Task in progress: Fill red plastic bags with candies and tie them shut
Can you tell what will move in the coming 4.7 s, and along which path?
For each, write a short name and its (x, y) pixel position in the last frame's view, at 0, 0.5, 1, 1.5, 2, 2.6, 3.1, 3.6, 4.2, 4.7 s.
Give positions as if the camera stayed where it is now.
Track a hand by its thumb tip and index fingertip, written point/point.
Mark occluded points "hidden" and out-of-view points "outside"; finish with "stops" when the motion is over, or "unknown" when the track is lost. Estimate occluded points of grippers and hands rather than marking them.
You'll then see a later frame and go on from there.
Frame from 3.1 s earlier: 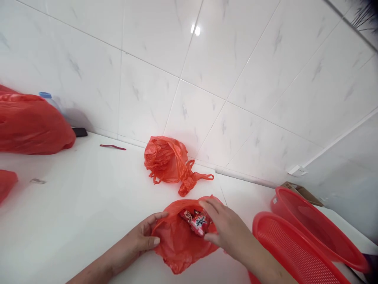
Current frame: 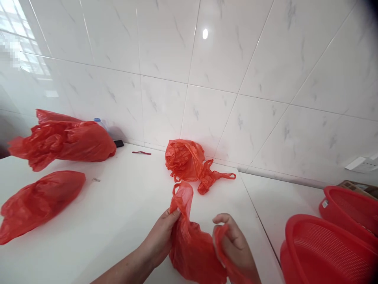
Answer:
red plastic bag with candies: (195, 248) (197, 251) (198, 253) (192, 253) (196, 256) (200, 244) (200, 254) (107, 201) (74, 204) (74, 204)
red plastic bag: (209, 177) (209, 177) (209, 177) (209, 177) (209, 177) (209, 177) (209, 177) (209, 177) (201, 196) (190, 220)
left hand: (184, 208)/(187, 220) (196, 231)/(199, 219) (198, 224)/(200, 231) (192, 215)/(190, 222) (191, 235)/(194, 237) (191, 273)/outside (178, 275)/(201, 243) (99, 203)/(104, 187) (182, 223)/(178, 194) (182, 222)/(184, 205)
right hand: (220, 227)/(216, 223) (201, 223)/(197, 230) unknown

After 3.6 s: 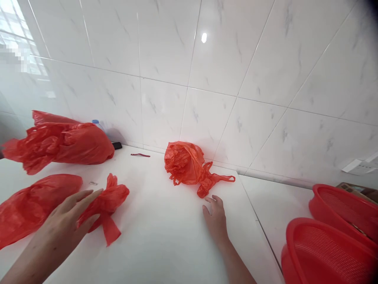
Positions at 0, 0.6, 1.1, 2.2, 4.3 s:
red plastic bag with candies: (105, 205) (71, 208) stops
red plastic bag: (208, 181) (202, 199) (192, 224) (195, 222) (181, 210)
left hand: (97, 207)/(102, 191) (182, 228)/(178, 198) (182, 227)/(184, 209) (184, 219)/(181, 227) (150, 199)/(159, 201)
right hand: (206, 206)/(205, 199) (187, 241)/(184, 218) (207, 226)/(209, 214) (194, 237)/(195, 242) (235, 178)/(231, 177)

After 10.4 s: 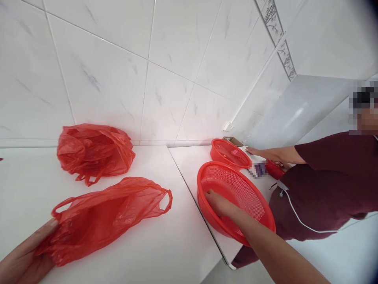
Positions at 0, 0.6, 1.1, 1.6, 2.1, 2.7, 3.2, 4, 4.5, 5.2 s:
red plastic bag: hidden (110, 217) (112, 215) (106, 212) (123, 188) (106, 205) (118, 215) (116, 212) (117, 213) (133, 215)
handful of wrapped candies: hidden (216, 181) (108, 216) (106, 208) hidden hidden hidden hidden hidden hidden

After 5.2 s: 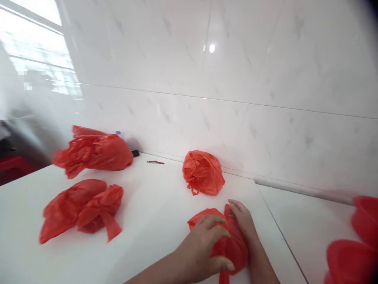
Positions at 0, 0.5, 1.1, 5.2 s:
red plastic bag: (221, 239) (190, 229) (112, 188) (116, 185)
left hand: (232, 274)/(228, 244) (172, 222)/(185, 218) (117, 202)/(113, 194) (197, 220)/(195, 211)

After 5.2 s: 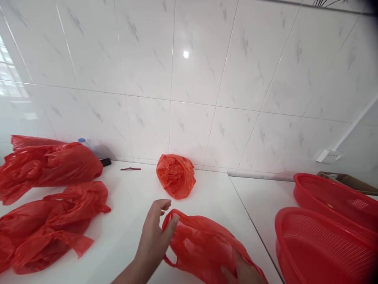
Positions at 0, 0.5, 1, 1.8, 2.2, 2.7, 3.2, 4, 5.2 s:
red plastic bag: hidden (201, 249) (201, 245) (202, 238) (201, 233) (197, 237) (201, 236) (202, 237) (203, 240)
red plastic colander basket: (338, 201) (338, 201) (338, 201) (338, 201) (338, 201) (338, 201) (338, 201) (338, 201) (268, 191)
left hand: (176, 220)/(174, 212) (185, 261)/(197, 235) (183, 252)/(196, 240) (171, 221)/(169, 208) (176, 223)/(175, 211) (173, 218)/(170, 207) stops

